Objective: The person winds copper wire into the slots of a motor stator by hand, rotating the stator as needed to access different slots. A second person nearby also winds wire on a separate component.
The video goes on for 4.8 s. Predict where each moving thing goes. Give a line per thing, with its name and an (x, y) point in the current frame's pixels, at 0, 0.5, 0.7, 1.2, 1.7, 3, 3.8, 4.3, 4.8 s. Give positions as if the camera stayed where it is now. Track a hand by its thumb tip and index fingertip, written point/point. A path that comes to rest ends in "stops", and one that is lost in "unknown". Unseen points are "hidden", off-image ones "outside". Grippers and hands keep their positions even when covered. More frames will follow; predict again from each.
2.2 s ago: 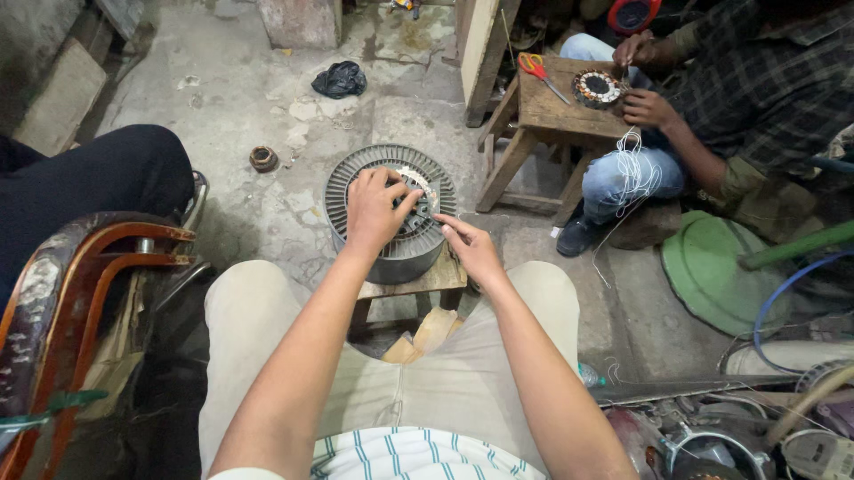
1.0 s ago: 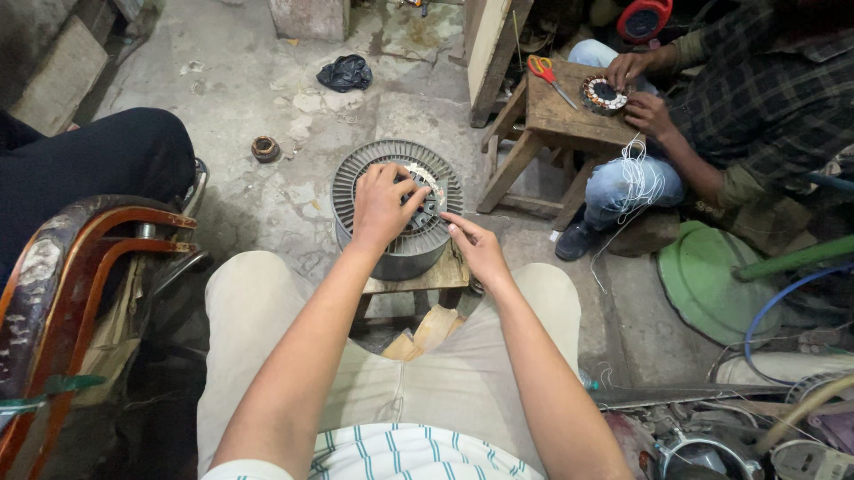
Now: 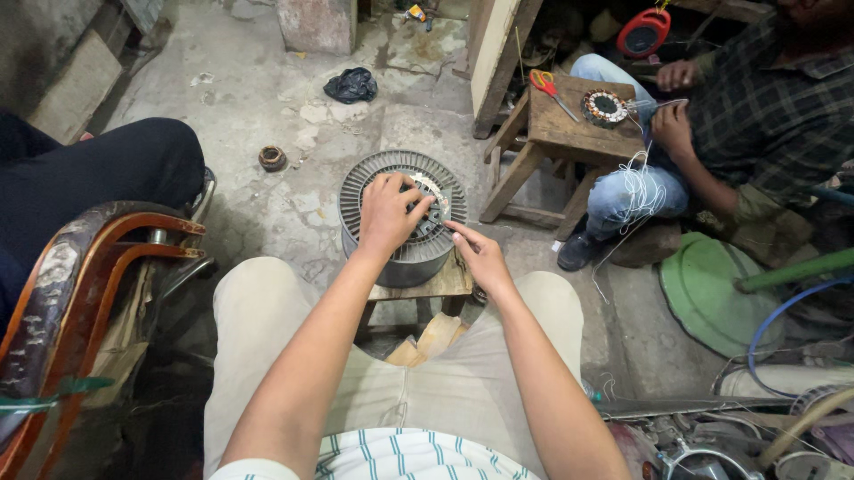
left hand: (430, 201)/(419, 200) (431, 202)/(420, 200) (431, 202)/(420, 200) (431, 202)/(420, 202) (431, 201)/(420, 201) (431, 202)/(419, 201) (435, 204)/(421, 202) (429, 204)/(418, 189) (435, 213)/(407, 185)

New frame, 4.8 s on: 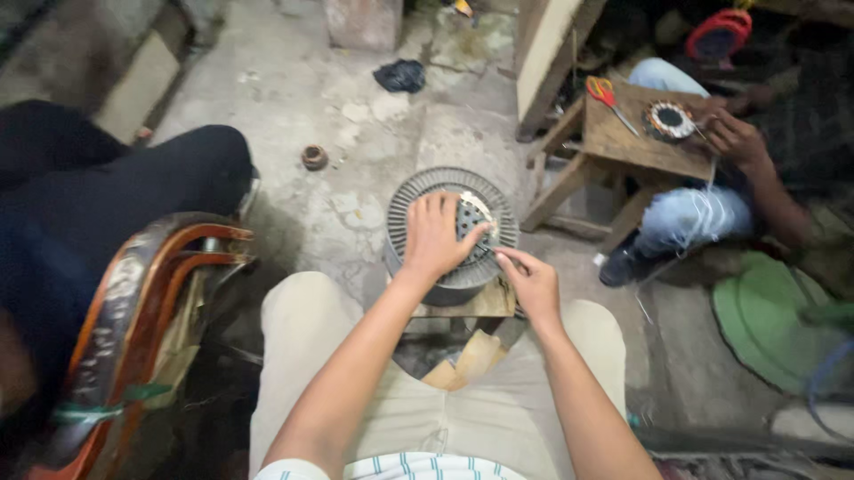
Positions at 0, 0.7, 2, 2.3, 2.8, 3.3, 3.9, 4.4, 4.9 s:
left hand: (484, 228)/(456, 197) (470, 225)/(447, 205) (475, 235)/(451, 212) stops
right hand: (500, 260)/(499, 249) (497, 255)/(498, 253) (503, 253)/(502, 250) (492, 253)/(492, 253) (486, 262)/(488, 254) (509, 254)/(507, 256) (499, 258)/(495, 246) (495, 254)/(498, 249) (476, 260)/(477, 249)

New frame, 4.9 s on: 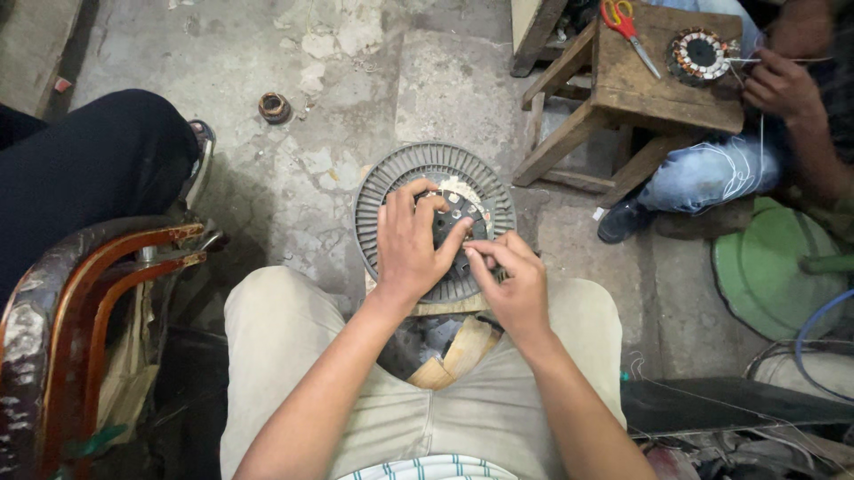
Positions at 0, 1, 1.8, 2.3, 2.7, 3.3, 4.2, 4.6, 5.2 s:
left hand: (468, 222)/(442, 206) (474, 237)/(451, 210) (470, 233)/(449, 207) (469, 233)/(448, 207) (462, 228)/(449, 207) (470, 237)/(452, 204) (474, 239)/(458, 211) (474, 240)/(460, 212) (470, 236)/(467, 215)
right hand: (471, 257)/(472, 245) (505, 223)/(509, 209) (493, 259)/(490, 245) (494, 254)/(492, 241) (485, 239)/(478, 234) (481, 235)/(477, 228) (496, 216)/(494, 211) (488, 240)/(484, 228) (500, 249)/(495, 238)

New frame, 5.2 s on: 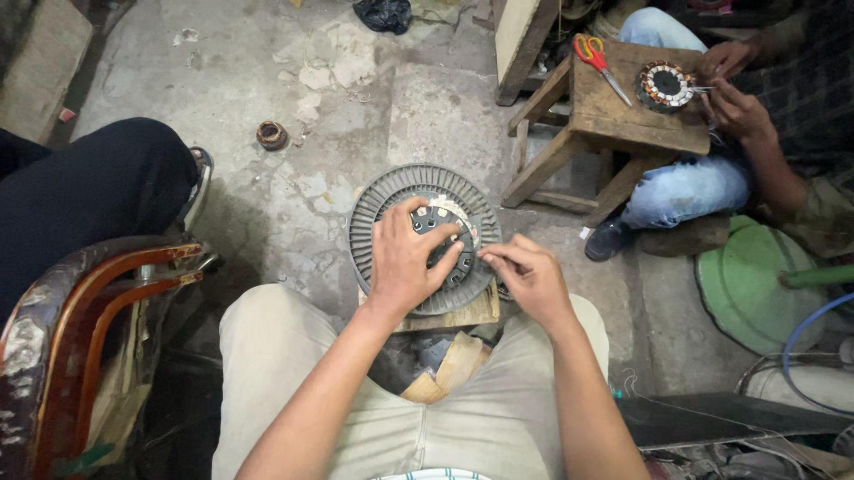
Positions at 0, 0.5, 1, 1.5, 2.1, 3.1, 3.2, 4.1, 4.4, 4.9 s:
left hand: (458, 248)/(455, 229) (458, 254)/(455, 229) (458, 254)/(457, 229) (456, 256)/(456, 227) (454, 256)/(456, 228) (458, 254)/(456, 228) (459, 252)/(455, 228) (457, 252)/(429, 217) stops
right hand: (487, 261)/(482, 251) (471, 248)/(465, 243) (472, 242)/(465, 240) (481, 243)/(475, 244) (474, 249)/(468, 247) (473, 246)/(462, 240) (470, 248)/(460, 243) (470, 255)/(458, 246) (486, 246)/(479, 239) (483, 241)/(484, 235)

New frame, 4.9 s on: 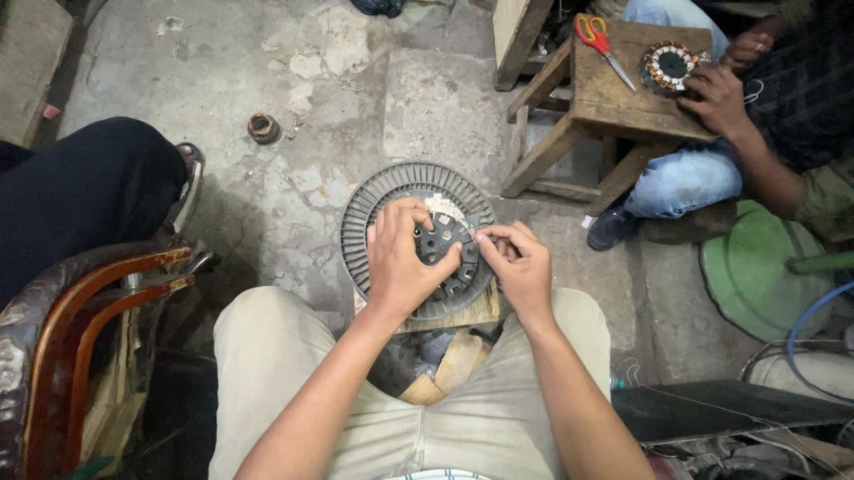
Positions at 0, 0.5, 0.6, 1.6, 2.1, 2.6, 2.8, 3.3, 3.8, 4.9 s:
dark round slotted motor stator: (438, 252) (438, 254) (438, 254) (435, 252) (442, 261) (443, 264) (446, 268) (448, 260) (439, 242) (441, 242)
left hand: (456, 248)/(426, 225) (456, 249)/(426, 226) (457, 250)/(427, 227) (452, 244)/(427, 224) (466, 259)/(449, 225) (464, 259)/(450, 223) (469, 259)/(452, 227) (453, 263)/(424, 206) (464, 265)/(413, 198) (461, 255)/(420, 219)
right hand: (479, 242)/(481, 235) (480, 245)/(480, 238) (475, 251)/(473, 240) (463, 268)/(461, 260) (475, 245)/(475, 232) (468, 238)/(471, 225) (479, 233)/(478, 225) (492, 226)/(488, 227) (487, 228)/(484, 227) (483, 229)/(483, 230)

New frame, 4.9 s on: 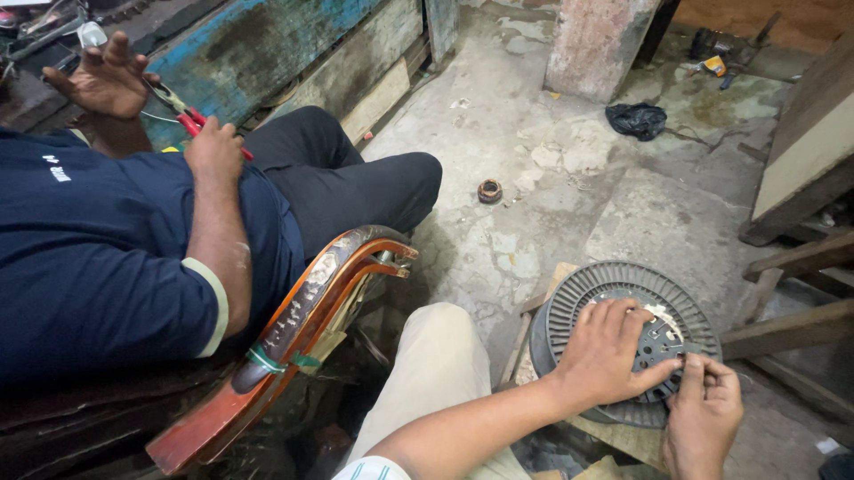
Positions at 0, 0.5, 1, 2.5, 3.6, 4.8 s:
right hand: (695, 360)/(693, 361) (694, 359)/(693, 362) (696, 358)/(694, 358) (694, 368)/(694, 361) (701, 375)/(703, 370) (707, 364)/(716, 359)

